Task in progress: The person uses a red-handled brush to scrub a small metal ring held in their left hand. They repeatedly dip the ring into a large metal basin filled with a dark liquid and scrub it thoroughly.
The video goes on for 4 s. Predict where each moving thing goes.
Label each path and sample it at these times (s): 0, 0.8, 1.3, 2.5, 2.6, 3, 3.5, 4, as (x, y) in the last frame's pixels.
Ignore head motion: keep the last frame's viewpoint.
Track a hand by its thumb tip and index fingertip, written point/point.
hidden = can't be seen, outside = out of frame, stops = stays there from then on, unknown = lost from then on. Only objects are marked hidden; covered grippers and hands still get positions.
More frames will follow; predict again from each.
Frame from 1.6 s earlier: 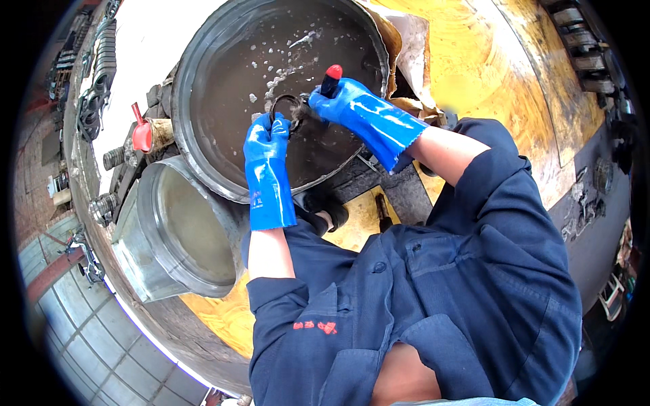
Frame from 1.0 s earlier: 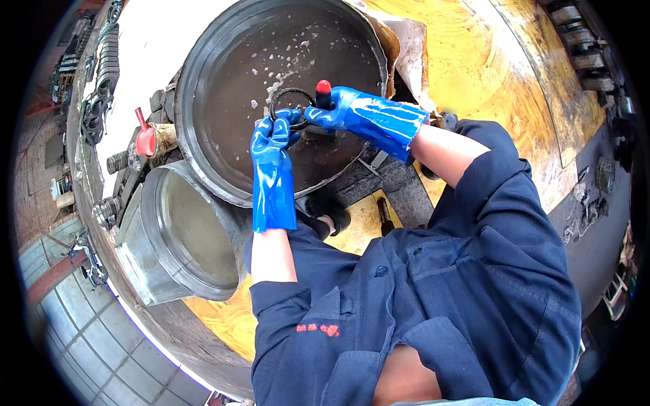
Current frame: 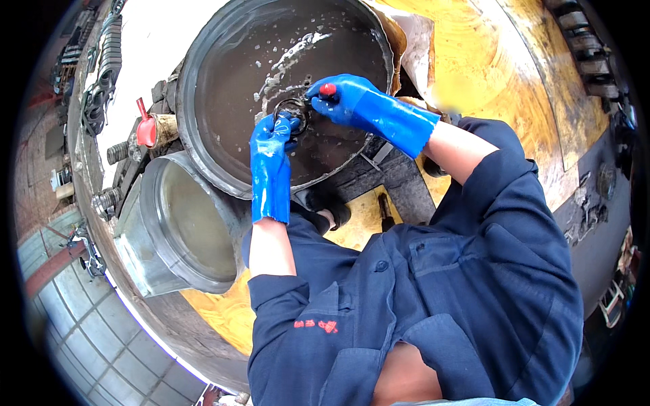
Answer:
red-tipped black brush: (323, 96) (329, 92) (313, 117) (329, 92) (334, 91) (324, 109) (335, 84) (335, 87)
dark metal ring: (290, 116) (290, 110) (286, 114) (283, 114) (279, 111) (302, 107) (277, 113) (282, 117)
left hand: (287, 116)/(290, 112) (283, 114)/(283, 109) (284, 115)/(289, 118) (277, 115)/(266, 107) (270, 112)/(267, 106) (277, 111)/(287, 115) (269, 119)/(273, 111) (278, 118)/(281, 114)
right hand: (315, 104)/(307, 94) (321, 99)/(323, 109) (309, 124)/(304, 116) (316, 104)/(325, 114) (317, 99)/(328, 108) (326, 116)/(328, 110) (323, 90)/(322, 85) (325, 90)/(325, 85)

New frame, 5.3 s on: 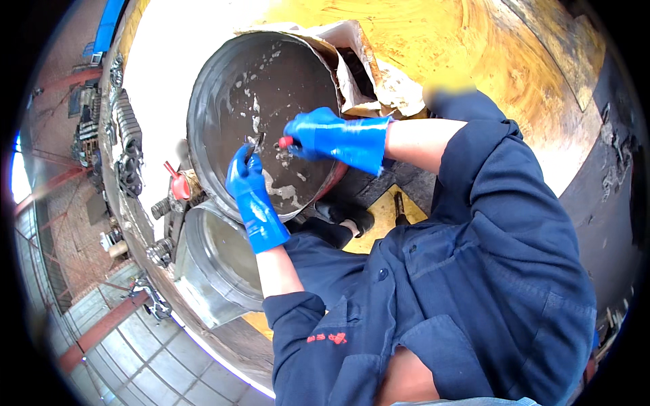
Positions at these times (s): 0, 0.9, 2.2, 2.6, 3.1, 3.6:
red-tipped black brush: (289, 143) (302, 143) (302, 117) (287, 137) (284, 145) (302, 124)
left hand: (254, 155)/(249, 146) (278, 126)/(270, 116) (321, 139)/(324, 135) (292, 160)/(293, 152) (282, 166)/(285, 160) (282, 157)/(283, 152)
right hand: (295, 149)/(297, 142) (311, 145)/(309, 136) (308, 122)/(309, 114) (283, 152)/(277, 150) (277, 162)/(268, 155) (303, 137)/(314, 134)

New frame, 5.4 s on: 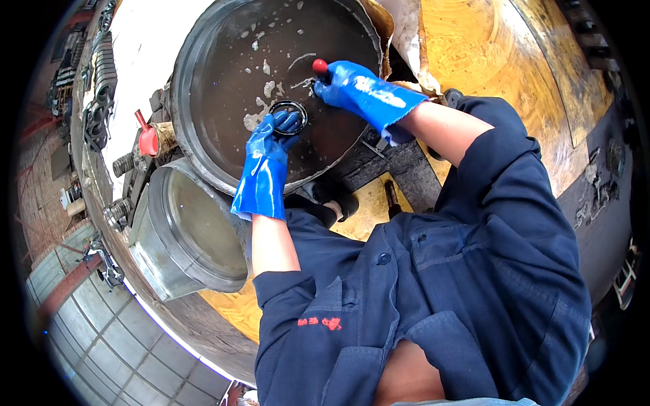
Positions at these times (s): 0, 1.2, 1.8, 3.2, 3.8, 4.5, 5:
red-tipped black brush: (322, 78) (320, 85) (316, 83) (331, 69) (332, 60) (318, 144) (323, 111)
black metal ring: (287, 118) (282, 107) (279, 104) (281, 102) (267, 100) hidden hidden
left hand: (267, 114)/(283, 112) (271, 110)/(279, 107) (261, 108)/(274, 103) (278, 107)/(282, 104) (257, 115)/(258, 103) (359, 7)/outside (292, 106)/(274, 90)
right hand: (313, 87)/(319, 82) (316, 101)/(328, 110) (307, 99)/(319, 101) (320, 73)/(319, 70) (318, 73)/(319, 74) (337, 138)/(329, 128) (337, 111)/(333, 102)

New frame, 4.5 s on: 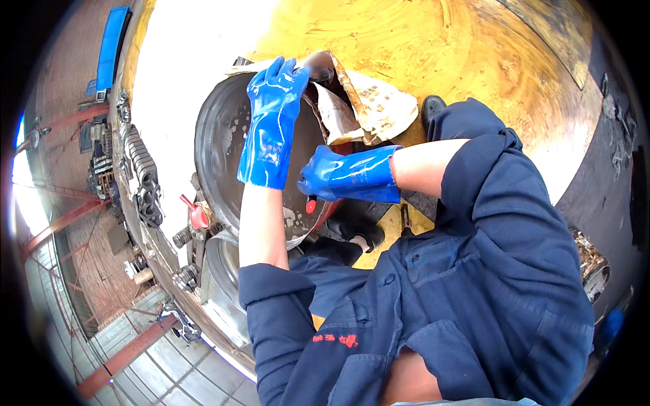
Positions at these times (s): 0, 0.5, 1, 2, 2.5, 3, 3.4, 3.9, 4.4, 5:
red-tipped black brush: (313, 197) (310, 171) (314, 152) (294, 131) (301, 135) (305, 146) (302, 149) (313, 152) (298, 152) (309, 149)
left hand: (302, 77)/(303, 63) (297, 167)/(282, 156) (323, 167)/(310, 161) (286, 183)/(289, 179) (290, 181)/(289, 177) (274, 179)/(280, 172) (276, 174)/(286, 168) (282, 177)/(289, 173) (283, 176)/(286, 169) (281, 174)/(280, 168)
right hand: (327, 188)/(319, 182) (320, 167)/(316, 160) (316, 155)/(310, 150) (287, 145)/(295, 142) (295, 151)/(302, 147) (302, 155)/(303, 150) (296, 163)/(308, 159) (309, 157)/(308, 154) (292, 160)/(285, 155) (300, 159)/(308, 162)

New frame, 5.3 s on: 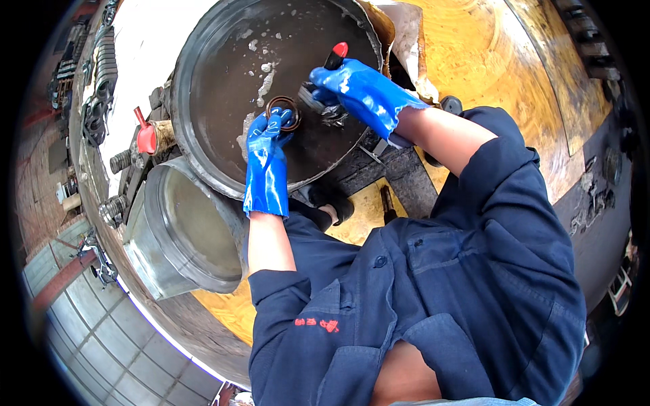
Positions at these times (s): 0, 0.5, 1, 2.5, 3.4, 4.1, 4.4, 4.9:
red-tipped black brush: (326, 74) (311, 92) (313, 108) (307, 126) (323, 105) (353, 87) (349, 83) (329, 92)
copper-brown metal ring: (283, 114) (295, 113) (286, 115) (267, 80) hidden hidden hidden hidden
left hand: (280, 112)/(279, 107) (277, 110)/(292, 105) (269, 111)/(283, 110) (272, 92)/(271, 82) (297, 105)/(281, 92) (331, 130)/(327, 118) (335, 148)/(329, 131) (306, 127)/(302, 121)
right hand: (321, 80)/(325, 94) (300, 101)/(302, 105) (311, 115)/(311, 108) (323, 129)/(319, 118) (335, 114)/(332, 105) (341, 93)/(334, 82) (337, 94)/(332, 83) (327, 99)/(331, 92)

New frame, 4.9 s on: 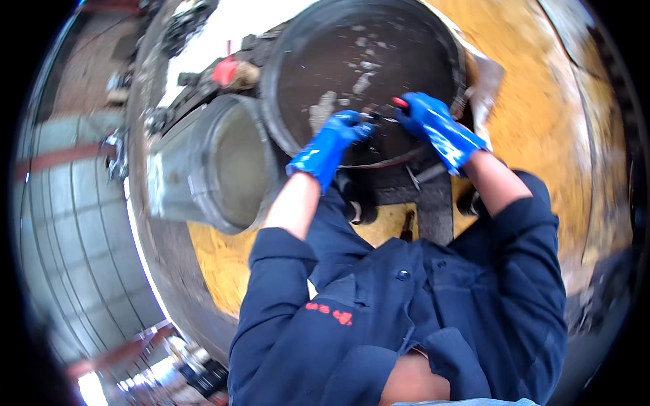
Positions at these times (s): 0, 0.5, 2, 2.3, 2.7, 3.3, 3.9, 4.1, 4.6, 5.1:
red-tipped black brush: (405, 106) (398, 110) (402, 93) (401, 104) (400, 97) (397, 123) (390, 110) (403, 96) (408, 98) (406, 91)
copper-brown metal ring: (367, 118) (356, 103) (365, 111) (359, 103) (361, 106) (380, 107) (363, 109) (368, 109) (365, 103) (366, 114)
left hand: (372, 126)/(370, 120) (354, 113)/(354, 114) (361, 97)/(369, 101) (347, 94)/(353, 94) (345, 95)/(353, 98) (363, 98)/(371, 111) (359, 104)/(365, 104) (361, 103)/(366, 103) (357, 101)/(360, 98) (356, 98)/(366, 99)
right hand: (401, 110)/(407, 106) (400, 117)/(403, 117) (395, 91)/(391, 101) (391, 104)/(395, 105) (392, 99)/(391, 94) (395, 126)/(395, 116) (380, 106)/(373, 98) (395, 100)/(392, 93) (396, 100)/(398, 102) (401, 82)/(391, 92)

